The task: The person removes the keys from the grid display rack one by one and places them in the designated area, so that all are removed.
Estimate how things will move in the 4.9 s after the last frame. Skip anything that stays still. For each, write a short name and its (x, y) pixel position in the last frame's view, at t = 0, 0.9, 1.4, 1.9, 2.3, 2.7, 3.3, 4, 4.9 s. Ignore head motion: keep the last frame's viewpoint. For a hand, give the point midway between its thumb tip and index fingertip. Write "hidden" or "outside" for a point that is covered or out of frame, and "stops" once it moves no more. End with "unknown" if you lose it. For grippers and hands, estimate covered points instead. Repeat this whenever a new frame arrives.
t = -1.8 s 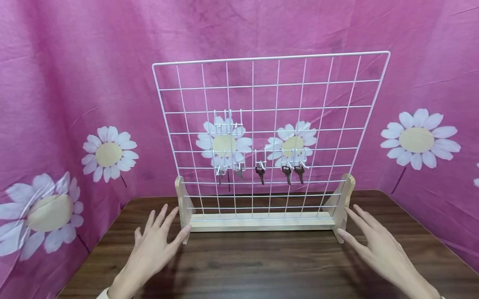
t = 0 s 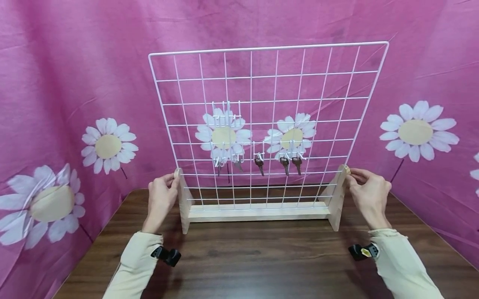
silver key: (219, 167) (219, 167) (219, 167) (219, 167) (216, 168) (215, 171) (213, 176) (221, 199) (234, 237)
right hand: (358, 172) (354, 168) (272, 171) (219, 172) (221, 166) (222, 169) (219, 174) (228, 196) (240, 237)

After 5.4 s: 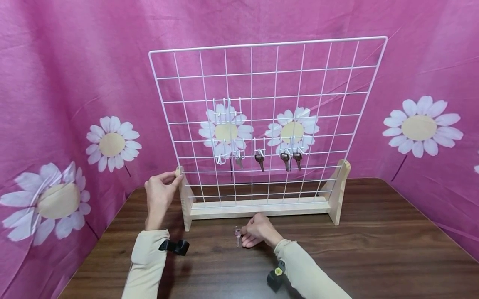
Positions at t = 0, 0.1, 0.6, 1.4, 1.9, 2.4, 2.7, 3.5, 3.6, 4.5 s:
silver key: (239, 159) (239, 159) (239, 159) (239, 159) (239, 159) (239, 162) (239, 163) (238, 166) stops
right hand: (246, 236) (246, 237) (245, 237) (247, 204) (246, 164) (243, 162) (243, 161) (246, 165) stops

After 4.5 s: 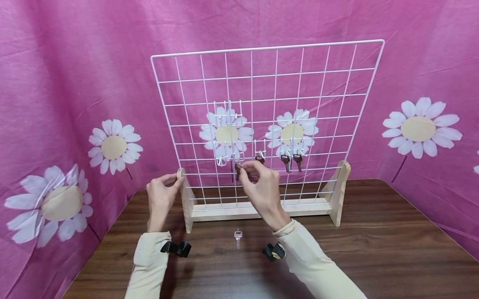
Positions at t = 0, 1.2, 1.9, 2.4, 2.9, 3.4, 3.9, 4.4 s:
silver key: (238, 170) (251, 211) (247, 225) (249, 233) (248, 236) stops
right hand: (246, 170) (257, 209) (254, 223) (255, 231) (254, 235) stops

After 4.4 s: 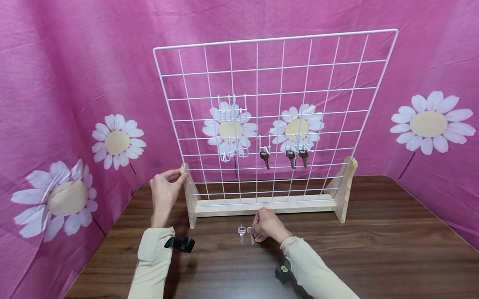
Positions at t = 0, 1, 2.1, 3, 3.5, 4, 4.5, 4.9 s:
right hand: (257, 235) (255, 234) (265, 203) (272, 157) (272, 155) (272, 157) (269, 162) (269, 161)

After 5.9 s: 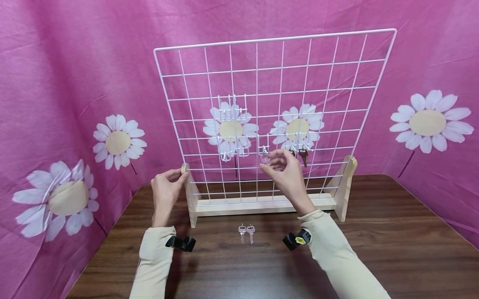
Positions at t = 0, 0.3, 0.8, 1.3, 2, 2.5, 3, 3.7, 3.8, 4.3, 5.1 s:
silver key: (265, 163) (267, 160) (268, 155) (271, 157) (272, 187) (265, 219) (263, 227) (261, 231) stops
right hand: (269, 162) (272, 161) (276, 159) (281, 161) (282, 189) (274, 221) (271, 230) (269, 236) stops

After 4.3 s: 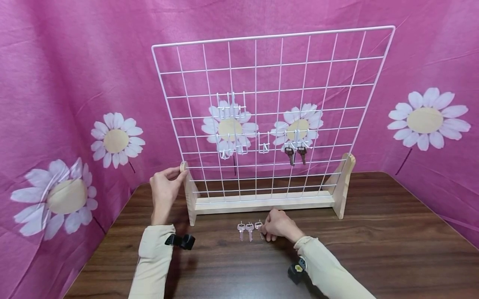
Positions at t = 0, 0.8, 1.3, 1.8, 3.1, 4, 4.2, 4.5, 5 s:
silver key: (290, 154) (290, 154) (290, 154) (290, 154) (288, 156) (291, 162) (294, 164) (293, 174) (276, 217)
right hand: (269, 235) (269, 236) (269, 236) (275, 211) (295, 152) (299, 157) (301, 157) (299, 170) (281, 215)

